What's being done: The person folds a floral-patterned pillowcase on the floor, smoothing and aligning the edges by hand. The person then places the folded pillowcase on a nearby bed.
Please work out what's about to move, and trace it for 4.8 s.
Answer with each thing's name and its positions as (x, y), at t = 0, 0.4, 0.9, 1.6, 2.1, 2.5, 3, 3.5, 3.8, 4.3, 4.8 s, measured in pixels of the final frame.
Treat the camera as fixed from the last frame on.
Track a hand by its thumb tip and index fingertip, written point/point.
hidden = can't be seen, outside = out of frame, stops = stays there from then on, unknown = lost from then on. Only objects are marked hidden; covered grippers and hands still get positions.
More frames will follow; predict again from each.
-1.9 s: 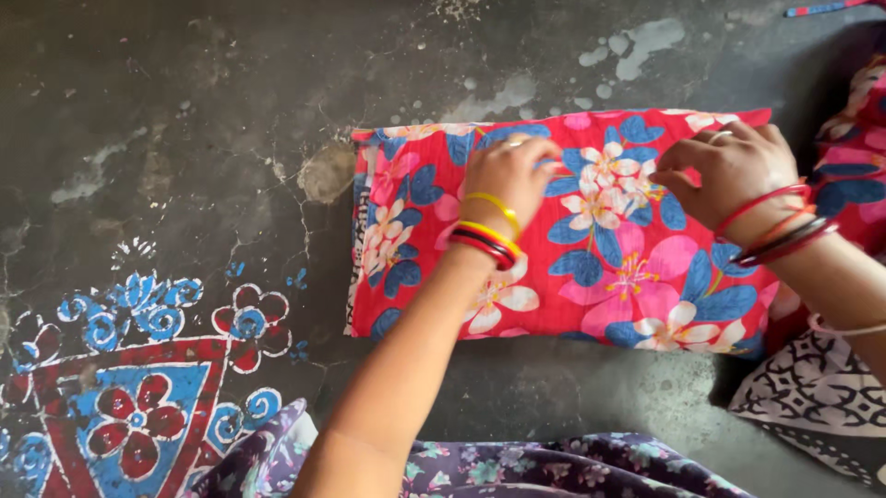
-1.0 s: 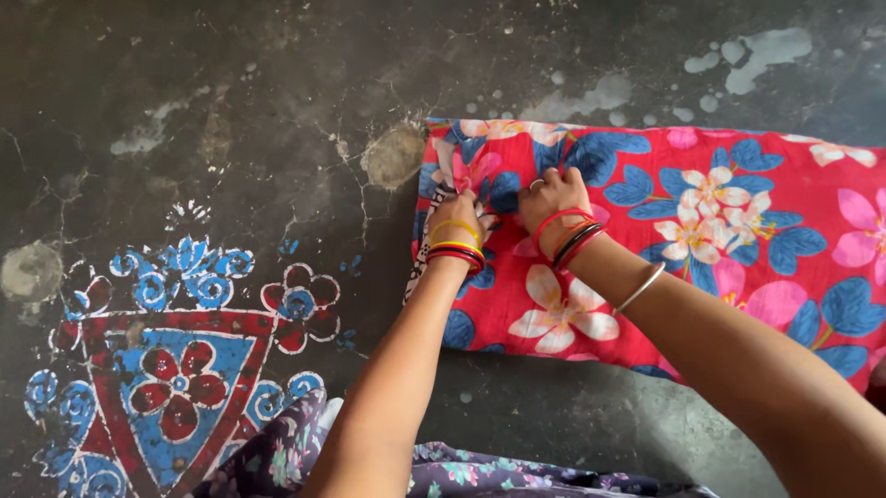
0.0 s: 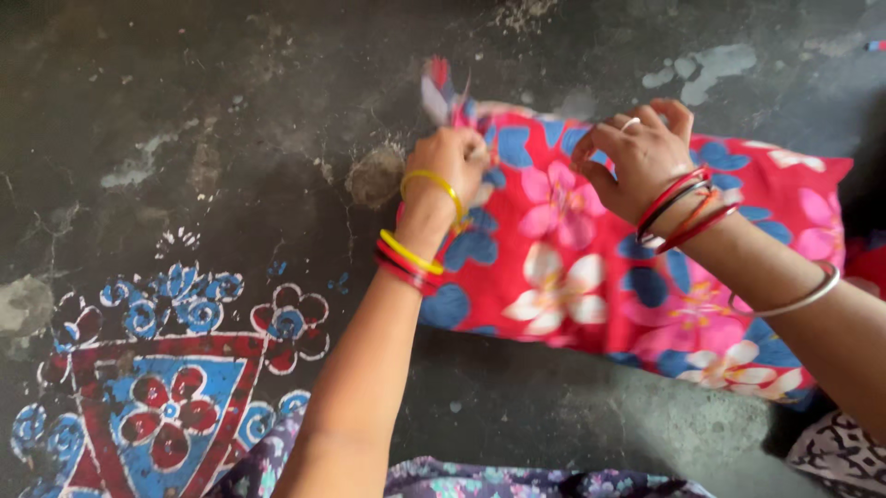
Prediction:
red floral pillow in pillowcase: (630, 246) (631, 237) (602, 241) (607, 243) (637, 240) (603, 242) (597, 244) (661, 225) (631, 230) (594, 233) (590, 233)
left hand: (494, 159)/(488, 159) (490, 161)/(489, 153) (508, 206)/(503, 186) (527, 192)/(524, 187) (568, 157)/(560, 151) (588, 234)/(581, 202) (573, 229)/(569, 218) (613, 152)/(604, 151) (615, 150)/(606, 146) (573, 247)/(567, 206) (574, 223)/(569, 212)
right hand: (584, 165)/(586, 161) (588, 172)/(593, 166) (604, 217)/(611, 187) (625, 205)/(651, 193) (719, 158)/(736, 160) (696, 248)/(698, 215) (670, 235)/(673, 225) (783, 166)/(791, 158) (753, 175)/(772, 177) (662, 246)/(662, 201) (654, 226)/(650, 214)

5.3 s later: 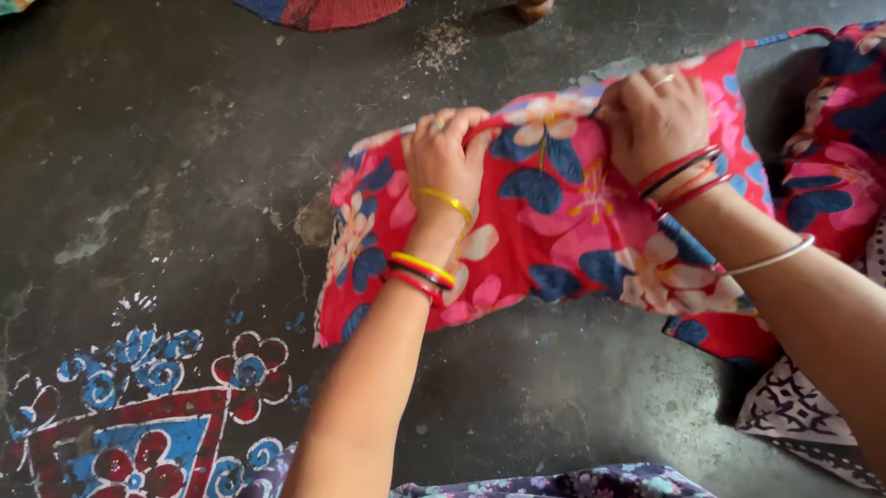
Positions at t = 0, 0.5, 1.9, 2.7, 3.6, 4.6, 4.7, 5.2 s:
red floral pillow in pillowcase: (543, 201) (523, 198) (522, 249) (493, 112) (545, 180) (513, 215) (524, 246) (516, 247)
left hand: (493, 128)/(483, 115) (502, 122)/(493, 121) (460, 160)/(446, 155) (436, 96)/(401, 79) (473, 141)/(451, 73) (457, 221)/(450, 196) (454, 211)/(445, 187) (486, 257)/(478, 233)
right hand: (606, 109)/(616, 110) (643, 117)/(645, 124) (549, 147)/(564, 143) (701, 46)/(724, 48) (596, 206)/(603, 189) (655, 232)/(635, 193) (634, 231)/(626, 195) (574, 249)/(571, 216)

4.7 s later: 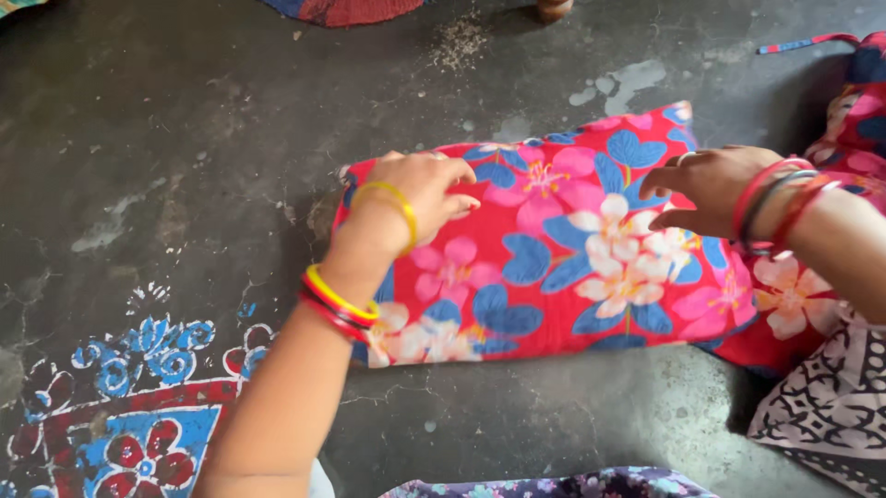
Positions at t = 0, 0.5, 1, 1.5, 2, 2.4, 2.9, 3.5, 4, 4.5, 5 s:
red floral pillow in pillowcase: (540, 246) (529, 247) (527, 247) (530, 247) (533, 245) (534, 241) (544, 179) (522, 227) (532, 226) (538, 198) (495, 230)
left hand: (471, 209)/(462, 184) (498, 255)/(490, 232) (491, 231)/(492, 225) (497, 245)/(488, 201) (488, 233)/(486, 214) (493, 217)/(485, 204) (502, 135)/(485, 118) (505, 221)/(485, 185) (500, 225)/(494, 199) (478, 197)/(468, 166) (498, 177)/(493, 160)
right hand: (651, 234)/(643, 198) (587, 250)/(585, 217) (589, 246)/(580, 217) (593, 237)/(582, 216) (554, 240)/(574, 217) (562, 208)/(573, 205) (617, 103)/(637, 109) (580, 190)/(588, 159) (569, 206)/(576, 182) (584, 142)/(598, 143) (611, 141)/(614, 142)

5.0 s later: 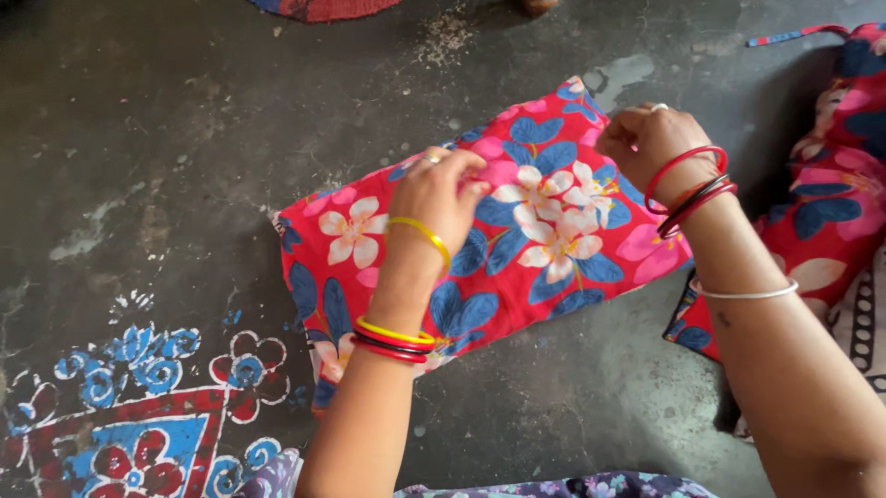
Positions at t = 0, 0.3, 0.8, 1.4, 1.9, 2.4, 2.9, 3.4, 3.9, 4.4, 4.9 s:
red floral pillow in pillowcase: (485, 242) (485, 242) (483, 237) (487, 235) (489, 235) (483, 229) (496, 242) (511, 240) (514, 236) (499, 239) (494, 238)
left hand: (484, 185)/(479, 168) (535, 215)/(530, 198) (525, 242)/(515, 221) (467, 246)/(448, 193) (455, 239)/(446, 212) (439, 208)/(428, 184) (453, 154)/(454, 147) (366, 244)/(338, 242) (319, 276)/(321, 280) (291, 268)/(282, 271) (446, 241)/(428, 208)
right hand: (601, 145)/(603, 145) (590, 214)/(599, 210) (569, 239)/(572, 228) (542, 216)/(548, 169) (526, 212)/(524, 188) (545, 155)/(552, 158) (577, 122)/(584, 127) (480, 224)/(478, 221) (453, 241)/(451, 237) (453, 241)/(448, 229) (482, 229)/(489, 183)

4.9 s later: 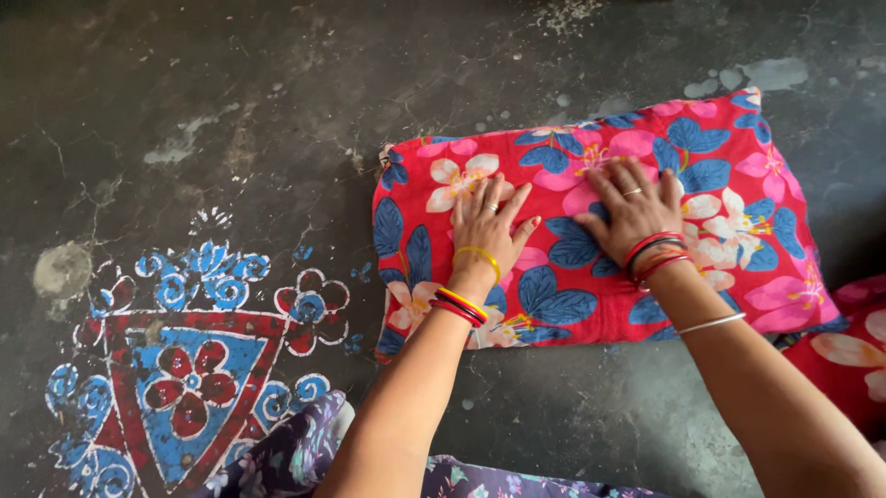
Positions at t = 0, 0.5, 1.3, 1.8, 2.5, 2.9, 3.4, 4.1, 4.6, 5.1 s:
red floral pillow in pillowcase: (588, 228) (594, 235) (596, 232) (596, 233) (583, 237) (591, 238) (598, 231) (618, 225) (614, 225) (584, 229)
left hand: (537, 220)/(526, 182) (554, 215)/(540, 176) (692, 207)/(692, 162) (683, 213)/(691, 161) (671, 230)/(685, 202) (658, 249)/(669, 226) (574, 229)/(574, 192) (597, 187)/(602, 164) (622, 151)/(619, 136) (523, 229)/(511, 179)
right hand: (576, 216)/(595, 168) (706, 182)/(733, 161) (687, 188)/(703, 159) (687, 196)/(704, 162) (702, 226)/(701, 198) (681, 238)/(689, 221) (598, 238)/(606, 184) (631, 190)/(640, 176) (634, 169)/(642, 153) (572, 238)/(577, 178)

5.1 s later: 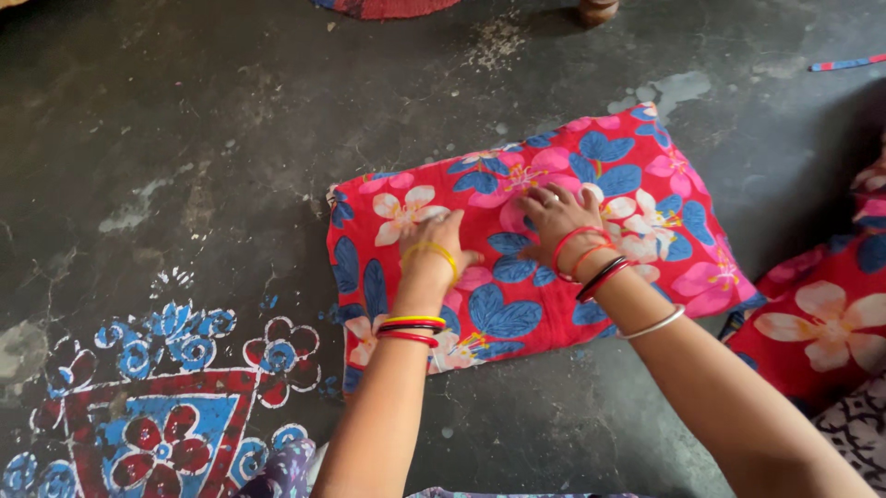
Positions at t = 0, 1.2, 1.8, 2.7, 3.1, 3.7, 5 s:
red floral pillow in pillowcase: (533, 249) (503, 219) (543, 259) (539, 251) (547, 248) (581, 239) (543, 259)
left hand: (476, 256)/(459, 211) (488, 198)/(478, 173) (541, 200)/(535, 170) (528, 240)/(525, 230) (527, 224)/(525, 210) (552, 164)/(547, 148) (554, 234)/(550, 200)
right hand: (524, 258)/(520, 202) (569, 180)/(564, 160) (588, 184)/(592, 157) (584, 226)/(588, 219) (604, 205)/(611, 207) (658, 155)/(675, 158) (554, 250)/(560, 202)

